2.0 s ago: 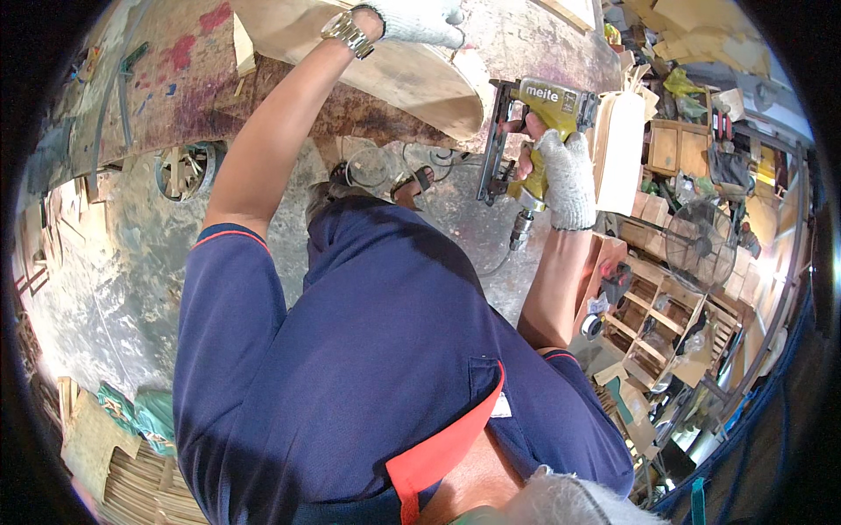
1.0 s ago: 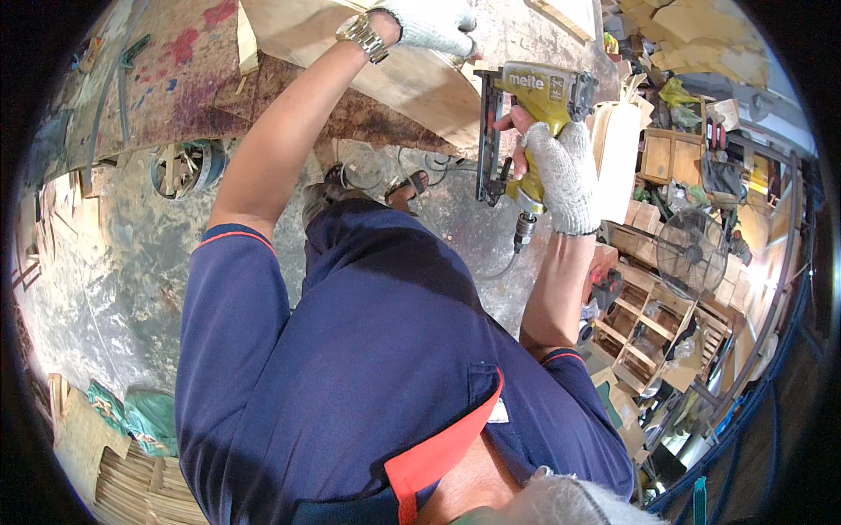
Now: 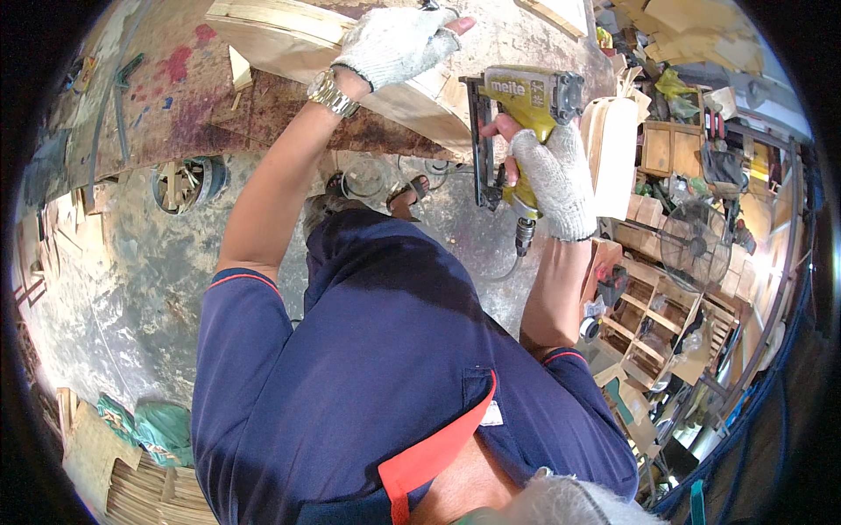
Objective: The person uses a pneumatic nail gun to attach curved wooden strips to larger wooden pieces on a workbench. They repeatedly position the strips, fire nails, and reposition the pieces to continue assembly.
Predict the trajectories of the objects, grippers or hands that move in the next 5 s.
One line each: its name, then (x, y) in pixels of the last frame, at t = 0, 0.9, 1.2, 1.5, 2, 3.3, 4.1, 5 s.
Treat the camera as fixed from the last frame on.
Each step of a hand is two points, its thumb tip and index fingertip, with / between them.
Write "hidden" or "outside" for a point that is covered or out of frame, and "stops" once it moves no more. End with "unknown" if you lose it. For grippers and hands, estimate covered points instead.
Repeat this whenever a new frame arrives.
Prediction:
yellow pneumatic nail gun: (522, 122) (543, 132) (523, 106) stops
arched wooden panel with reddish stripes: (348, 68) (354, 62) (344, 66) (341, 72) (425, 95) (441, 73) (489, 75) outside
left hand: (452, 35)/(442, 27) (470, 26)/(441, 26) (440, 20)/(410, 21) (413, 15)/(398, 7) (434, 100)/(412, 41) (366, 82)/(342, 78) (414, 88)/(410, 96) (492, 82)/(481, 86)
right hand: (499, 120)/(493, 113) (538, 143)/(543, 127) (515, 120)/(528, 100) (454, 150)/(455, 100) (516, 140)/(512, 112) (485, 93)/(482, 89) (558, 90)/(546, 91) (572, 101)/(568, 104)

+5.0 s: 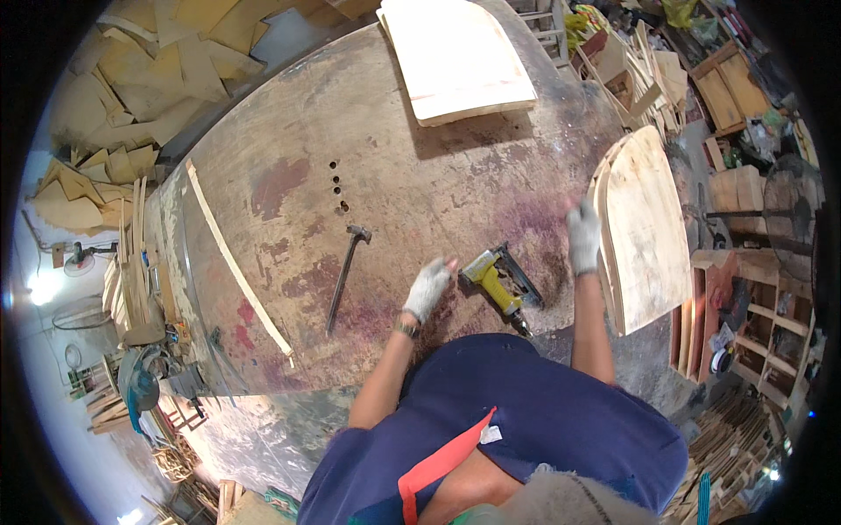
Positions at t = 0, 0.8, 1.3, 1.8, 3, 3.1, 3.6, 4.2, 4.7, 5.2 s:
plain arched wooden panel: (647, 230) (647, 230) (641, 228) (625, 238) (528, 273) (496, 278) (386, 302) (397, 353) (414, 301) (416, 303)
left hand: (457, 262)/(455, 264) (457, 304)/(457, 298) (453, 319)/(452, 310) (549, 295)/(527, 270) (487, 289)/(475, 285) (451, 294)/(443, 293) (363, 361)/(351, 348) (421, 390)/(428, 363) (299, 316)/(285, 319) (298, 321)/(302, 321)
right hand: (566, 201)/(567, 200) (634, 303)/(649, 317) (674, 254)/(687, 259) (643, 290)/(655, 298) (578, 310)/(568, 321) (559, 306)/(552, 311) (459, 318)/(476, 313) (439, 395)/(472, 374) (491, 353)/(499, 324) (486, 391)/(507, 384)

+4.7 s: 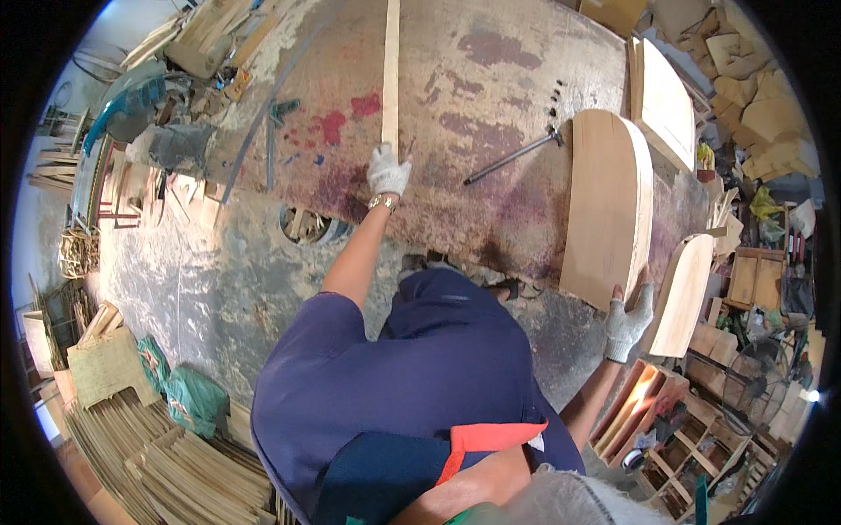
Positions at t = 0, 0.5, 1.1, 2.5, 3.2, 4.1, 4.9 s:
yellow pneumatic nail gun: (620, 256) (620, 256) (620, 256) (620, 256) (620, 256) (620, 256) (614, 234)
long thin wooden strip: (392, 68) (405, 69) (471, 143) (570, 160) (569, 136) (566, 130) (568, 137)
left hand: (410, 155)/(389, 148) (410, 158)/(415, 161) (513, 260)/(519, 271) (613, 295)/(618, 283) (612, 251)/(610, 242) (555, 264)/(567, 259) (553, 266)/(573, 266)
right hand: (619, 290)/(646, 267) (634, 308)/(653, 307) (532, 273)/(532, 262) (542, 269)/(557, 269) (544, 260)/(555, 261) (545, 261)/(554, 261) (598, 221)/(604, 214)

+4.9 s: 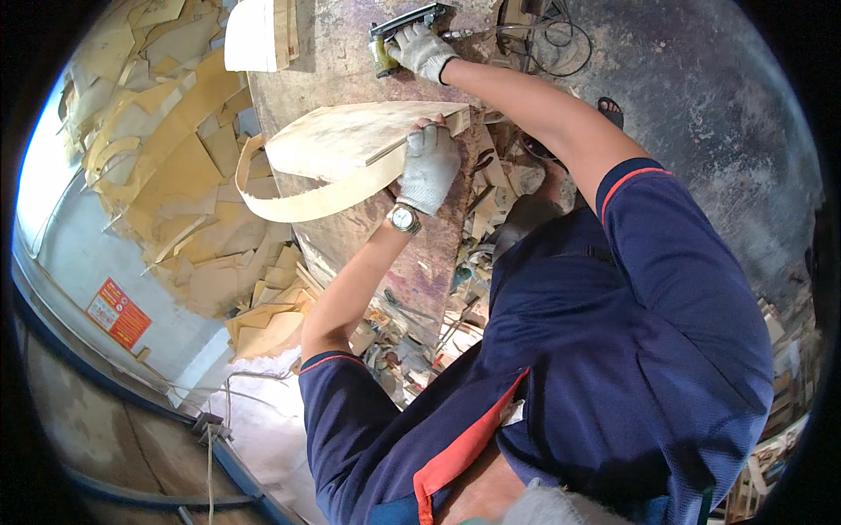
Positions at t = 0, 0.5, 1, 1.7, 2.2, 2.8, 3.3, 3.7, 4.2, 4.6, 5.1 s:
yellow pneumatic nail gun: (401, 38) (518, 85) (502, 138) (499, 138) (498, 146) (496, 140) (489, 138) (485, 144) (475, 151) (490, 157) (488, 164)
long thin wooden strip: (313, 205) (314, 176) (337, 147) (334, 145) (339, 143) (386, 146) stops
left hand: (442, 146)/(437, 117) (439, 134)/(440, 126) (437, 134)/(436, 127) (437, 130)/(434, 124) (437, 132)/(434, 126) (393, 163)/(393, 133) stops
right hand: (404, 53)/(395, 45) (497, 98)/(510, 77) (497, 129)/(486, 125) (493, 133)/(485, 130) (490, 141)/(485, 140) (491, 133)/(481, 129) (481, 134)/(474, 131) (477, 141)/(468, 136) (464, 150)/(456, 146) (483, 151)/(475, 149) (480, 160)/(473, 156)

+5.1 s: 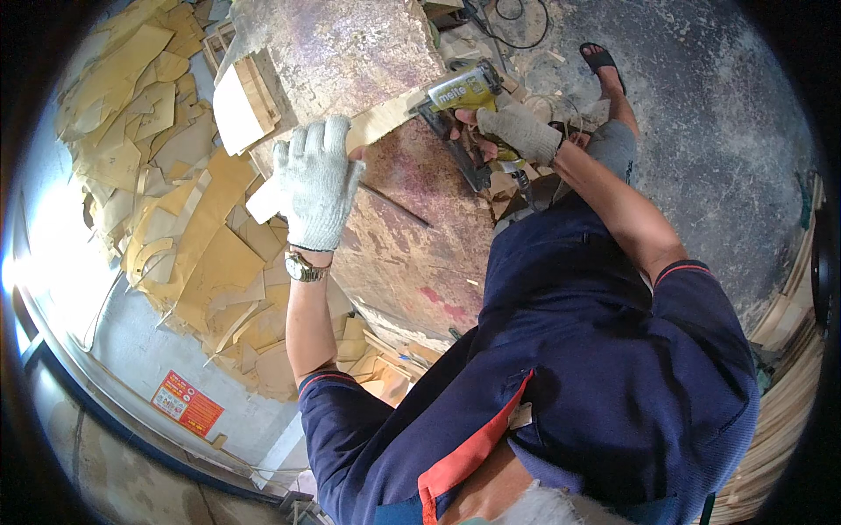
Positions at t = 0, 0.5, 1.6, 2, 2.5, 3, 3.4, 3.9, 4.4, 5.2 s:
yellow pneumatic nail gun: (464, 112) (444, 123) (431, 78) (448, 91) (433, 106) (431, 108) (430, 108) (418, 93) (418, 91) (398, 95)
long thin wooden strip: (344, 139) (342, 141) (299, 146) (292, 141) (297, 150) (292, 160) (289, 160) (282, 166) (280, 173) (277, 185)
left hand: (359, 150)/(342, 125) (359, 148)/(343, 122) (347, 116)/(325, 99) (350, 121)/(327, 109) (323, 148)/(289, 157) (308, 140)/(300, 131) (310, 139)/(299, 130) (309, 138)/(288, 132) (311, 140)/(290, 130) (318, 141)/(294, 131)
right hand: (457, 115)/(453, 121) (440, 126)/(441, 135) (419, 72)/(422, 84) (435, 87)/(438, 99) (421, 100)/(421, 110) (416, 104)/(416, 113) (417, 105)/(417, 118) (403, 89)/(405, 99) (404, 91)/(405, 97) (385, 99)/(391, 110)

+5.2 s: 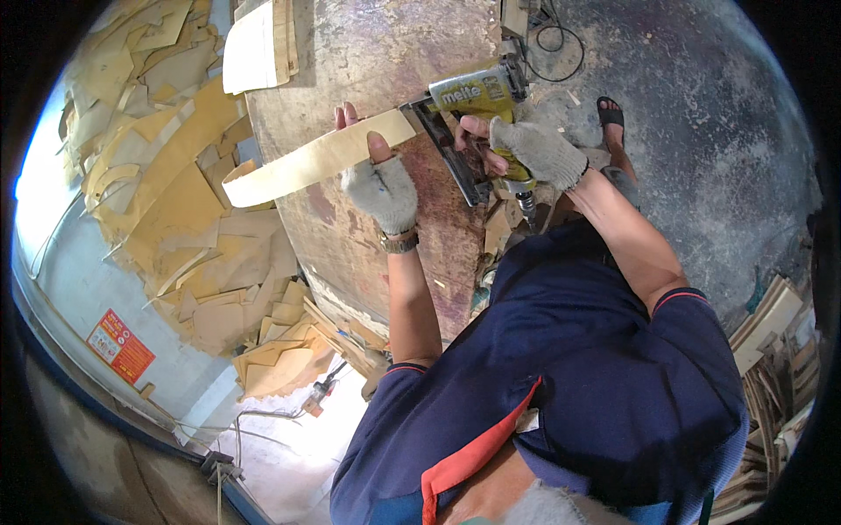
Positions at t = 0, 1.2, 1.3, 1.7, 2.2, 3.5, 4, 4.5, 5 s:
yellow pneumatic nail gun: (470, 121) (472, 141) (477, 134) (470, 137) (484, 130) (676, 180) (680, 191) (673, 179) (661, 129)
long thin wooden strip: (313, 160) (320, 144) (318, 144) (316, 146) (315, 146) (552, 73) outside hidden hidden
left hand: (373, 132)/(346, 109) (371, 124)/(343, 104) (370, 124)/(343, 104) (376, 125)/(346, 104) (383, 121)/(357, 98) (423, 87)/(409, 77) (384, 38)/(385, 22) (293, 52)/(321, 33) (294, 72)/(300, 52)
right hand: (463, 124)/(453, 128) (466, 145)/(457, 140) (466, 139)/(457, 134) (459, 142)/(452, 142) (473, 139)/(469, 129) (647, 173)/(691, 166) (653, 182)/(684, 174) (646, 175)/(691, 163) (634, 133)/(676, 105)

